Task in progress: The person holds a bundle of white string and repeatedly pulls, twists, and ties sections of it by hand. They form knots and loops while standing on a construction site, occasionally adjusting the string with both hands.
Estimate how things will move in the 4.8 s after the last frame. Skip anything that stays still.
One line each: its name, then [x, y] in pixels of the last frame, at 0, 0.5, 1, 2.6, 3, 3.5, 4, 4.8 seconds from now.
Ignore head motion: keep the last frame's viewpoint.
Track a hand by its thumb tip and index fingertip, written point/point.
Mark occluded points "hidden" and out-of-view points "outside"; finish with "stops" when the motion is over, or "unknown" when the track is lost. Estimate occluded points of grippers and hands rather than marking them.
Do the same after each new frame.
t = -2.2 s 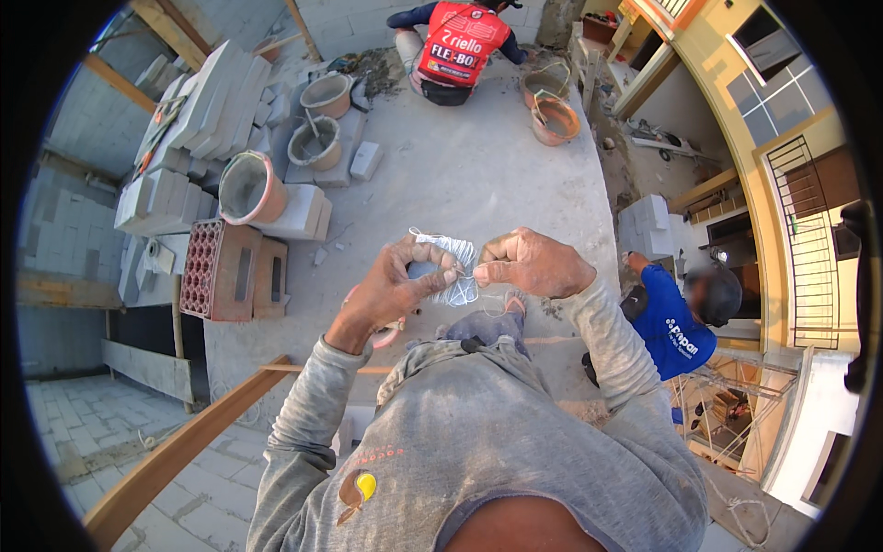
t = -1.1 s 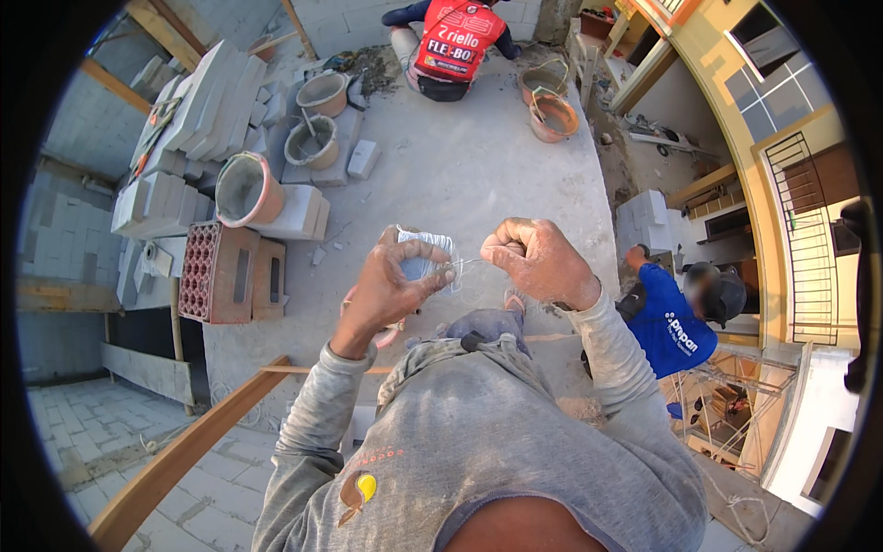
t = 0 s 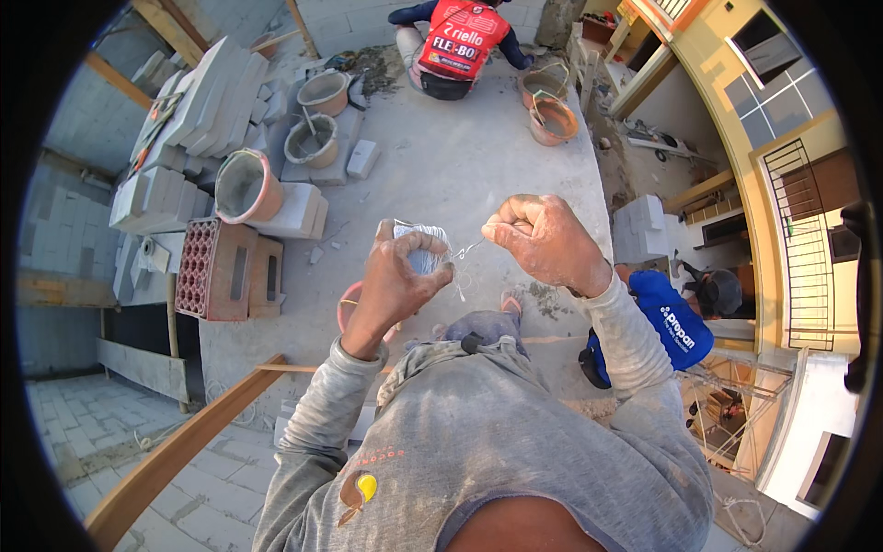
bundle of white string: [424, 248] [426, 252] [335, 224] [277, 317] [212, 279] [175, 329] [248, 284] [493, 92]
thin metal wire: [476, 244] [478, 247] [509, 236] [631, 143] [683, 138] [717, 218] [733, 148] [556, 56]
left hand: [447, 272]/[438, 257] [451, 284]/[439, 247] [349, 217]/[343, 208] [309, 351]/[276, 320] [201, 250]/[210, 261] [156, 326]/[163, 325] [188, 226]/[173, 230] [430, 118]/[434, 137]
right hand: [489, 230]/[501, 236] [486, 227]/[502, 238] [596, 295]/[572, 304] [659, 125]/[672, 130] [723, 122]/[726, 129] [757, 202]/[761, 210] [779, 114]/[777, 110] [572, 65]/[604, 83]

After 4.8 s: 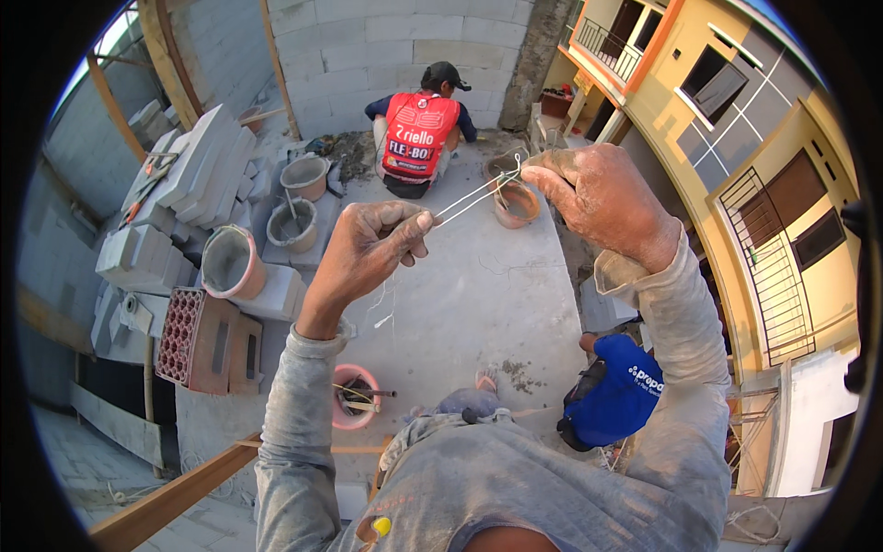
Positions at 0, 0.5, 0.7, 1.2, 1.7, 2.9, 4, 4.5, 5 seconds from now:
bundle of white string: [469, 201] [411, 223] [409, 294] [400, 233] [483, 230] [429, 154] [509, 199] [527, 201] [482, 213]
thin metal wire: [516, 168] [513, 216] [473, 278] [577, 191] [522, 189] [662, 110] [532, 179] [533, 178] [520, 218]
left hand: [421, 224]/[422, 237] [213, 212]/[240, 246] [239, 204]/[250, 252] [132, 305]/[145, 312] [359, 266]/[342, 231] [186, 275]/[205, 285] [502, 207]/[492, 189] [517, 212]/[511, 213] [494, 218]/[487, 211]
right hand: [528, 176]/[553, 185] [528, 205]/[557, 209] [505, 242]/[533, 246] [611, 190]/[638, 210] [561, 195]/[601, 199] [674, 118]/[680, 106] [566, 174]/[569, 154] [571, 194]/[570, 175] [568, 207]/[573, 198]

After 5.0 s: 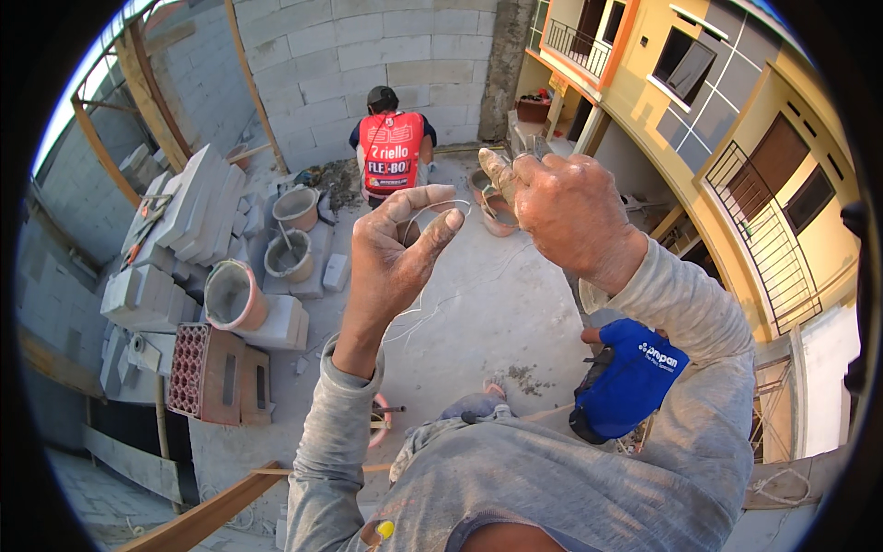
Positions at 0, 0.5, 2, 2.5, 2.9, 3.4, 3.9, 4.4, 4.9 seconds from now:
bundle of white string: [444, 207] [454, 218] [469, 222] [481, 230] [474, 225] [484, 234] [482, 249] [472, 243] [472, 254]
thin metal wire: [480, 207] [469, 208] [491, 274] hidden hidden hidden [486, 300] [493, 309] [481, 251]
left hand: [453, 209]/[448, 205] [449, 198]/[446, 215] [462, 221]/[468, 209] [475, 233]/[481, 215] [467, 206]/[467, 214] [456, 213]/[472, 199] [485, 267]/[476, 244] [464, 242]/[455, 234] [461, 247]/[465, 242]
right hand: [523, 190]/[527, 182] [504, 200]/[516, 187] [502, 221]/[505, 205] [519, 237]/[519, 210] [524, 250]/[538, 260] [509, 235]/[511, 213] [505, 238]/[498, 228] [497, 235]/[484, 230] [502, 278]/[499, 265]

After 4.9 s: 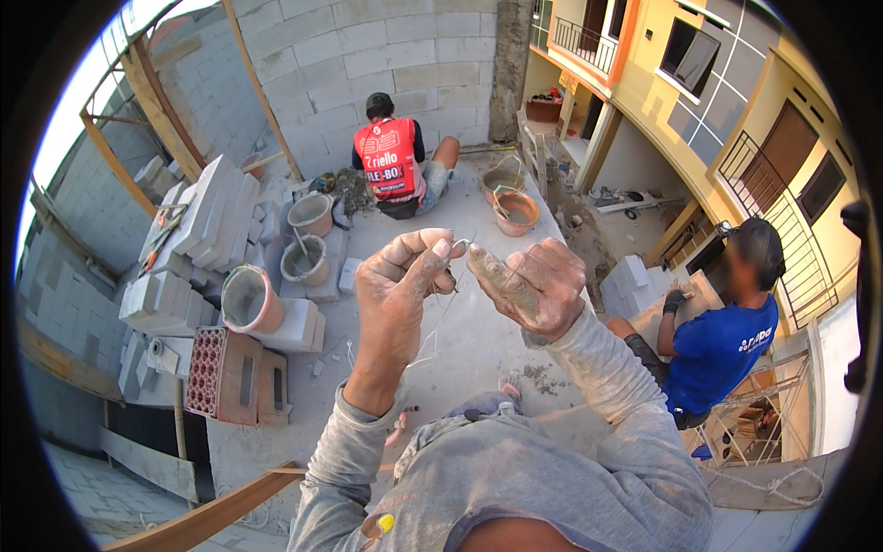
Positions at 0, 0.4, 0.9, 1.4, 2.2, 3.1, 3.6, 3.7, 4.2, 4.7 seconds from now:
bundle of white string: [457, 248] [470, 258] [477, 254] [475, 261] [485, 262] [452, 311] [477, 318] [470, 320] [455, 367] [445, 381]
thin metal wire: [466, 246] [478, 250] [489, 252] [492, 262] [486, 297] [488, 305] [490, 317] [486, 316] [476, 321] [464, 332]
left hand: [444, 242]/[449, 237] [465, 253]/[479, 256] [480, 255]/[483, 248] [488, 246]/[485, 260] [489, 255]/[484, 272] [460, 297]/[458, 307] [487, 317]/[479, 321] [481, 319]/[474, 321] [463, 324]/[464, 319] [448, 336]/[456, 328]
right hand: [490, 272]/[482, 258] [492, 278]/[486, 265] [492, 272]/[502, 260] [500, 272]/[495, 220] [498, 275]/[497, 245] [480, 314]/[483, 313] [503, 308]/[492, 322] [500, 308]/[489, 325] [492, 311]/[478, 333] [482, 322]/[474, 342]

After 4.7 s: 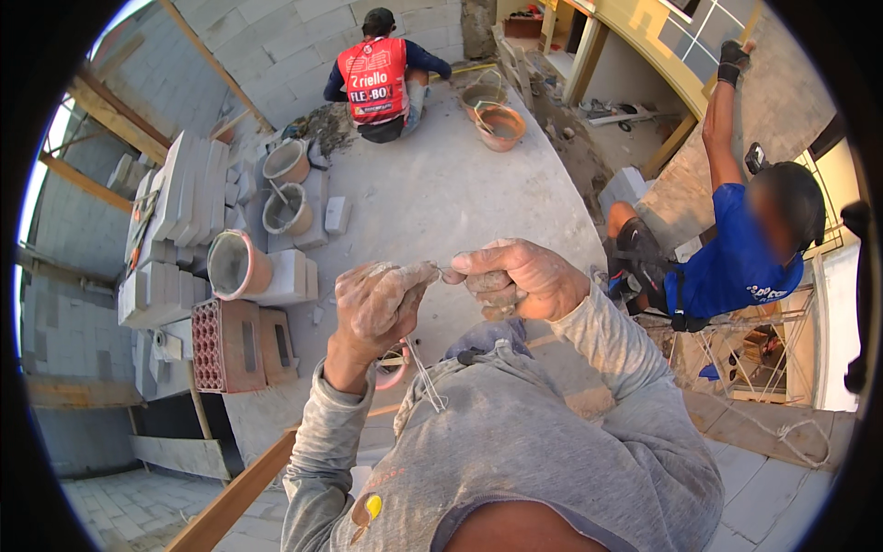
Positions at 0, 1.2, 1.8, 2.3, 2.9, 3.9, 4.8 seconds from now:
bundle of white string: [425, 331] [428, 308] [418, 308] [423, 299] [395, 324] [498, 304] [621, 254]
thin metal wire: [441, 270] [458, 267] [438, 262] [444, 278] [424, 258] [648, 276] [753, 299]
left hand: [424, 277]/[429, 268] [447, 267]/[449, 280] [419, 255]/[426, 261] [436, 291]/[438, 285] [371, 281]/[383, 284] [498, 329]/[472, 279] [647, 298]/[640, 255]
right hand: [461, 257]/[455, 281] [464, 265]/[473, 259] [449, 265]/[460, 258] [454, 276]/[461, 265] [451, 244]/[459, 237] [762, 227]/[747, 240] unknown

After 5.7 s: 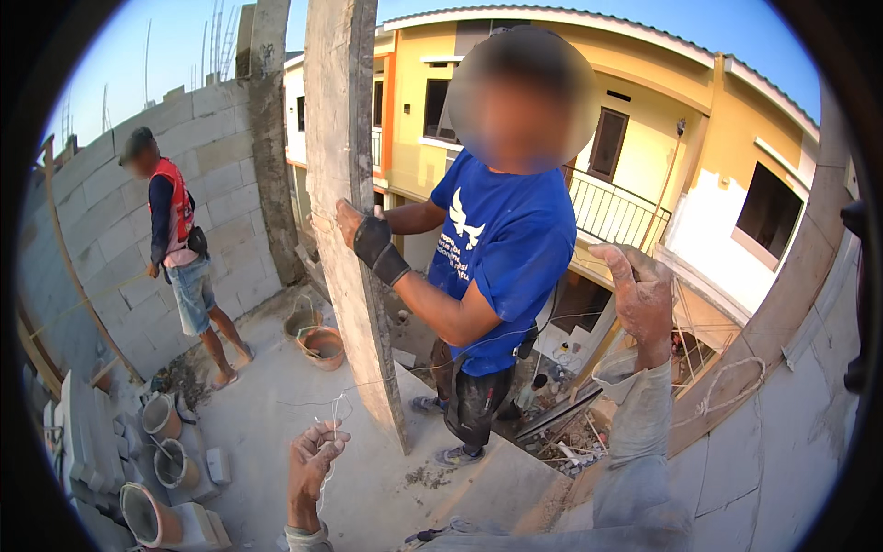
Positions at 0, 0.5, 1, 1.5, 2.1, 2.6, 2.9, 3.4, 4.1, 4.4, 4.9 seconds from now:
bundle of white string: [333, 425] [324, 436] [351, 467] [335, 427] [363, 466] [416, 510] [335, 509] [348, 508] [406, 507] [395, 496] [393, 502]
thin metal wire: [476, 345] [488, 373] [490, 371] [460, 398] [471, 482] [424, 494] [398, 482] [385, 490] [412, 502] [396, 491] [392, 492]
left hand: [344, 432]/[341, 428] [292, 399]/[323, 403] [336, 440]/[391, 437] [320, 434]/[364, 428] [310, 458]/[334, 474] [357, 463]/[380, 492] [281, 530]/[298, 545] outside/[313, 539] [406, 511]/[408, 506] [393, 494]/[393, 489] [397, 499]/[400, 494]
right hand: [607, 250]/[595, 253] [612, 292]/[601, 289] [617, 295]/[612, 283] [599, 344]/[587, 341] [586, 442]/[577, 452] [419, 482]/[404, 479] [404, 464]/[397, 458] [404, 491]/[397, 487] [426, 496]/[421, 492] [418, 489]/[415, 487] [414, 491]/[411, 489]

